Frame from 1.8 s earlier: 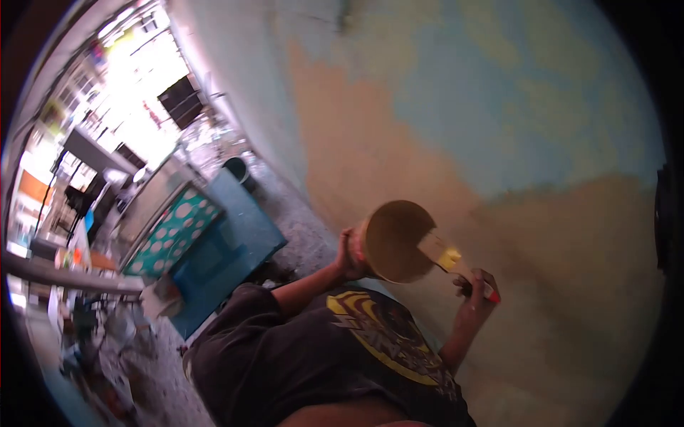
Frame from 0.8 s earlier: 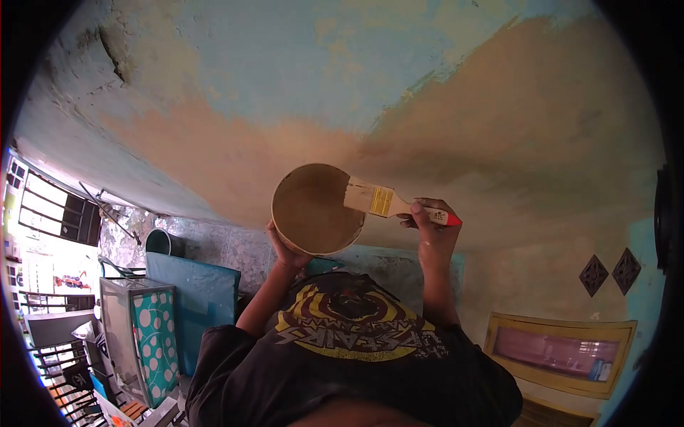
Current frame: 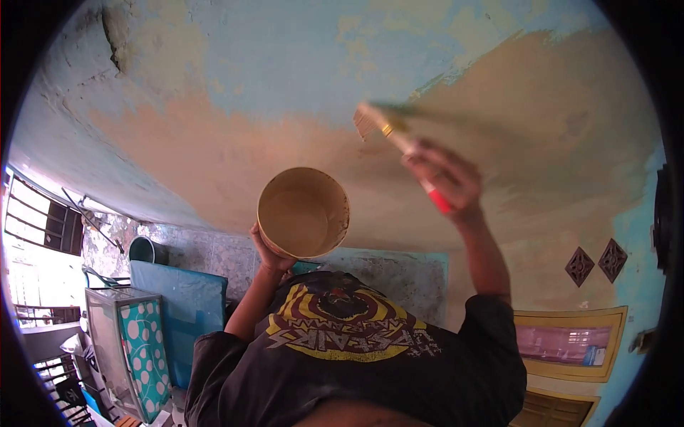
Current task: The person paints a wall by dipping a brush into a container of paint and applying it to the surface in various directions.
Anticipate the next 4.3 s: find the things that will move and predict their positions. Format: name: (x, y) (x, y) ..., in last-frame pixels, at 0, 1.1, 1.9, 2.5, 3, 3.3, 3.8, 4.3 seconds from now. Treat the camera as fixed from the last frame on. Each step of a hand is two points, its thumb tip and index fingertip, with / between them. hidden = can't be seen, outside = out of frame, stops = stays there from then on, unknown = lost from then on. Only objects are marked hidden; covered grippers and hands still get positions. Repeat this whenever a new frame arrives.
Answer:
round paint container: (303, 212) (273, 220) (279, 219) (272, 218) stops
paintbrush with red-tipped handle: (404, 149) (433, 120) (483, 116) (536, 84) (560, 80) (578, 94) (545, 101) (596, 92)
left hand: (254, 220)/(285, 202) (232, 236)/(259, 213) (238, 229)/(267, 208) (239, 225)/(274, 204) (234, 227)/(269, 203) (233, 228)/(271, 203) stops
right hand: (416, 164)/(409, 158) (430, 151)/(427, 132) (487, 143)/(480, 122) (535, 111)/(532, 90) (548, 104)/(556, 86) (561, 121)/(561, 106) (547, 130)/(539, 111) (603, 107)/(602, 96)

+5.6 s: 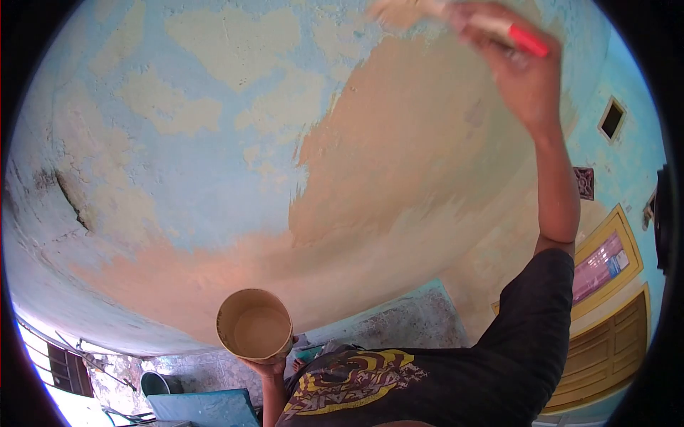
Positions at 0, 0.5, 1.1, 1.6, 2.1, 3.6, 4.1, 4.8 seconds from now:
paintbrush with red-tipped handle: (457, 16) (407, 133) (472, 12) (376, 127) (401, 70) (335, 211) (332, 221) (343, 113)
right hand: (462, 35)/(458, 25) (419, 143)/(404, 133) (475, 12)/(473, 9) (390, 139)/(377, 136) (410, 94)/(399, 83) (350, 228)/(335, 222) (346, 226)/(332, 223) (349, 124)/(332, 118)

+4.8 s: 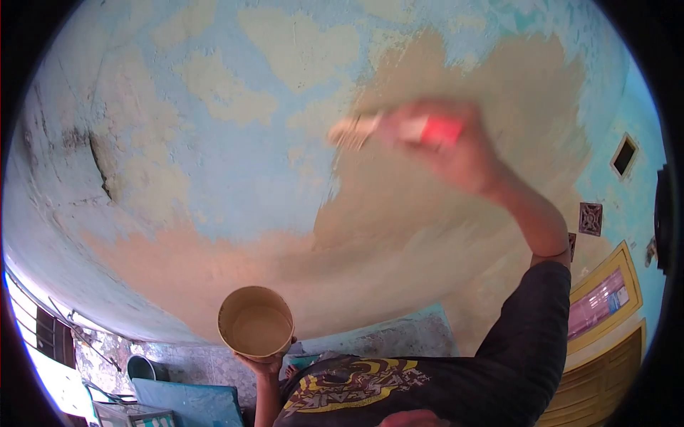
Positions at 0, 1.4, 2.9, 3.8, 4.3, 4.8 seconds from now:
paintbrush with red-tipped handle: (393, 128) (369, 191) (487, 101) (495, 114) (526, 102) (470, 140)
left hand: (228, 347)/(251, 314) (228, 352)/(249, 317) (232, 340)/(258, 306) (239, 336)/(266, 308) stops
right hand: (396, 138)/(384, 131) (384, 211)/(367, 204) (499, 114)/(494, 105) (508, 112)/(508, 104) (521, 110)/(523, 100) (455, 163)/(458, 150)

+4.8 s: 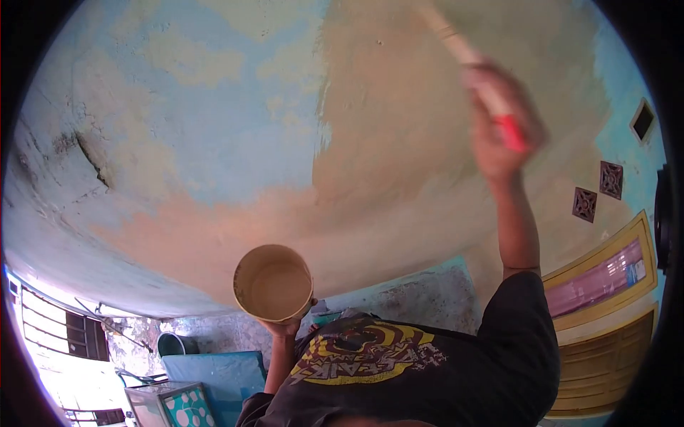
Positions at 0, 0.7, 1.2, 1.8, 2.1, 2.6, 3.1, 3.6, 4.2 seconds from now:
round paint container: (274, 283) (271, 288) (267, 291) (298, 276) (327, 252) (344, 246) (358, 246) (365, 247) (364, 258)
paintbrush with red-tipped handle: (472, 68) (396, 99) (582, 94) (524, 240) (479, 287) (452, 295) (447, 292) (458, 268) (458, 244)
left hand: (248, 302)/(275, 270) (246, 305)/(271, 275) (252, 309)/(265, 278) (290, 288)/(312, 254) (315, 263)/(347, 236) (344, 244)/(361, 227) (358, 247)/(374, 234) (364, 251)/(381, 243) (355, 272)/(373, 268)
right hand: (457, 97)/(457, 79) (398, 124)/(397, 103) (571, 110)/(575, 101) (530, 249)/(525, 243) (490, 287)/(482, 294) (461, 286)/(461, 296) (458, 291)/(453, 296) (466, 269)/(460, 269) (457, 250)/(456, 242)

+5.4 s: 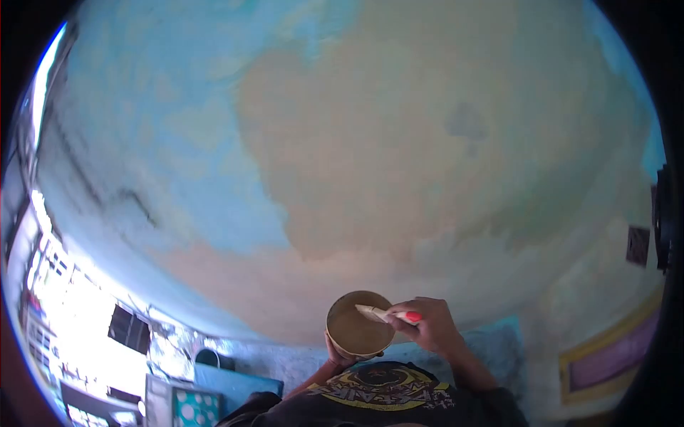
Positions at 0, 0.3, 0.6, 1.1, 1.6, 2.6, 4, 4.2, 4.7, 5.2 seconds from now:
round paint container: (360, 323) (354, 324) (345, 321) (316, 320) (294, 318) (288, 314) (268, 321) (264, 325) (272, 331) (264, 330)
paintbrush with red-tipped handle: (387, 315) (391, 310) (384, 308) (352, 305) (313, 308) (307, 303) (296, 280) (281, 278) (275, 216) (253, 204)
left hand: (327, 326)/(359, 318) (316, 332)/(344, 319) (307, 336)/(331, 321) (282, 335)/(303, 320) (263, 336)/(280, 321) (257, 333)/(273, 317) (242, 347)/(259, 321) (240, 349)/(253, 325) stops
right hand: (388, 321)/(391, 312) (398, 306)/(398, 304) (396, 296)/(397, 298) (366, 296)/(364, 297) (328, 301)/(326, 303) (315, 300)/(320, 298) (302, 284)/(307, 280) (287, 283)/(283, 279) (283, 225)/(273, 217) (263, 215)/(250, 212)

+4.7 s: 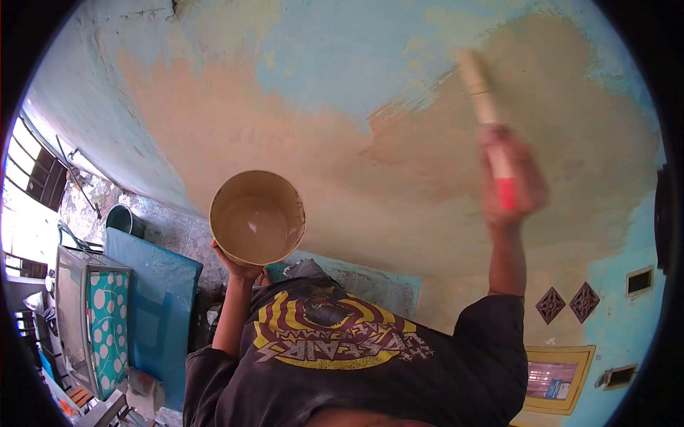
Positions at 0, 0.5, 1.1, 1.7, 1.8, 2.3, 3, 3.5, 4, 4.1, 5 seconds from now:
paintbrush with red-tipped handle: (488, 126) (504, 106) (478, 121) (410, 158) (398, 179) (462, 131) (584, 77) (593, 43) (590, 42) hidden (578, 56)
left hand: (209, 239)/(235, 213) (222, 238)/(242, 210) (222, 242)/(239, 204) (230, 240)/(236, 207) (221, 235)/(234, 206) (213, 228)/(245, 204) (217, 232)/(239, 200) (225, 241)/(236, 203) (257, 249)/(243, 205) (273, 249)/(245, 206) (240, 244)/(241, 208)
right hand: (487, 140)/(493, 128) (497, 121)/(500, 111) (471, 137)/(474, 132) (415, 177)/(406, 168) (410, 186)/(404, 178) (463, 145)/(461, 135) (565, 82)/(572, 69) (577, 47)/(579, 31) (576, 41)/(589, 31) (587, 51)/(599, 42) (567, 61)/(572, 50)

